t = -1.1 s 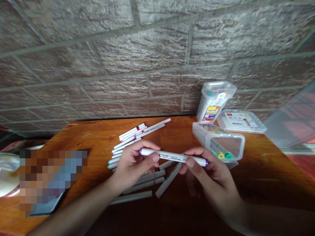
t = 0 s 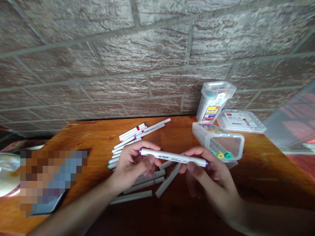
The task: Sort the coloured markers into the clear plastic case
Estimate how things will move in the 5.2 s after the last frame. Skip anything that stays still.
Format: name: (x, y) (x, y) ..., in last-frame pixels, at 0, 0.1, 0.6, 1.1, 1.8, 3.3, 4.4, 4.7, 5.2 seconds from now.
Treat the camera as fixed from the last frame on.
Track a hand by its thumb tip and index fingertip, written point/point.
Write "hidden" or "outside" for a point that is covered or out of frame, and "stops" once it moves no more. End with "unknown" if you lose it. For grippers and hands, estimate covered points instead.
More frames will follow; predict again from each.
white marker with purple ends: (174, 157) (174, 157) (173, 156) (172, 156) (173, 158) (172, 152) (165, 151) (159, 151) (158, 154)
left hand: (158, 156)/(160, 150) (158, 157)/(160, 151) (156, 154)/(158, 149) (155, 153)/(157, 150) (156, 153)/(158, 152) (146, 144)/(156, 143) (136, 137)/(151, 140) (144, 144)/(151, 140) (148, 150)/(154, 144)
right hand: (187, 159)/(185, 158) (187, 159)/(186, 158) (183, 159)/(184, 157) (186, 157)/(183, 157) (187, 155)/(184, 156) (199, 148)/(188, 150) (194, 152)/(183, 154) (179, 161)/(174, 166) (174, 166)/(171, 177)

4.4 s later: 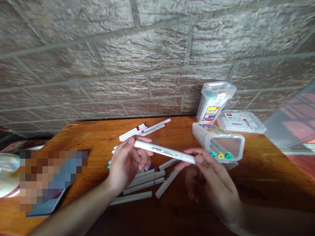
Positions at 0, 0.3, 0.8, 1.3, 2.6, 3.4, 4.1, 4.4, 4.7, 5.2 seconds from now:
white marker with purple ends: (165, 151) (159, 152) (158, 154) (158, 160) (162, 164) (171, 176) (168, 175) stops
left hand: (136, 137)/(151, 140) (144, 145)/(151, 141) (148, 151)/(154, 144) (160, 163)/(160, 157) (170, 176)/(170, 165) (170, 176)/(174, 168) (171, 178)/(173, 168) stops
right hand: (194, 152)/(183, 154) (179, 162)/(175, 167) (174, 167)/(171, 178) (170, 169)/(167, 174) (170, 178)/(162, 181) (175, 186)/(169, 173) stops

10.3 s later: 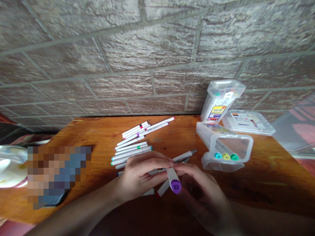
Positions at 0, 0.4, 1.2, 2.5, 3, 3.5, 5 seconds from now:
white marker with purple ends: (172, 175) (172, 175) (174, 175) (177, 166) (165, 152) (163, 155) (164, 172)
left hand: (173, 179)/(174, 169) (173, 179)/(174, 168) (174, 178)/(178, 169) (171, 169)/(173, 158) (161, 152)/(154, 141) (166, 161)/(163, 154) (173, 180)/(164, 171)
right hand: (177, 189)/(171, 172) (177, 189)/(171, 172) (177, 188)/(172, 175) (188, 173)/(187, 169) (183, 166)/(180, 168) (178, 165)/(174, 169) (173, 180)/(166, 157)

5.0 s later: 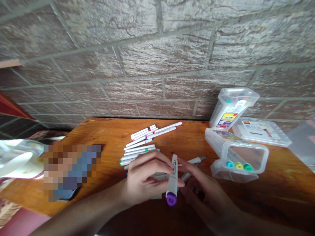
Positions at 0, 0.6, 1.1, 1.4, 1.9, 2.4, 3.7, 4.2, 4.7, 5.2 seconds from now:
white marker with purple ends: (173, 177) (174, 177) (173, 176) (175, 178) (175, 180) (178, 186) (169, 161) (170, 161) (174, 160) (186, 162)
left hand: (184, 186)/(176, 176) (187, 188)/(178, 176) (185, 184)/(177, 175) (184, 185)/(174, 176) (186, 188)/(172, 177) (186, 191)/(179, 186) (171, 164)/(167, 159) (169, 161)/(167, 157) (181, 172)/(186, 168) (177, 166)/(186, 167)
right hand: (182, 186)/(175, 162) (181, 187)/(174, 160) (183, 189)/(175, 165) (183, 191)/(175, 167) (181, 196)/(172, 167) (181, 199)/(174, 162) (187, 184)/(183, 159) (192, 169)/(183, 177) (187, 180)/(179, 193) (183, 189)/(178, 186)

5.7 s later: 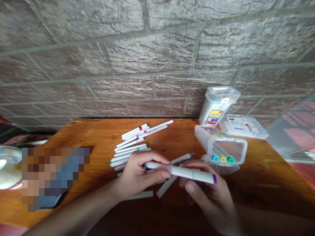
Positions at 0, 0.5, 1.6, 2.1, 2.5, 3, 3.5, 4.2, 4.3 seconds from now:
white marker with purple ends: (180, 172) (176, 165) hidden hidden hidden (276, 182) (253, 170) (243, 160) (242, 159)
left hand: (173, 174)/(171, 168) (167, 157)/(163, 171) (162, 159)/(169, 158) (172, 155)/(173, 157) (180, 156)/(180, 154) (198, 156)/(196, 152) (206, 156)/(201, 139) (203, 155)/(199, 138) (203, 155)/(199, 139)
right hand: (186, 182)/(182, 173) (190, 171)/(187, 161) unknown

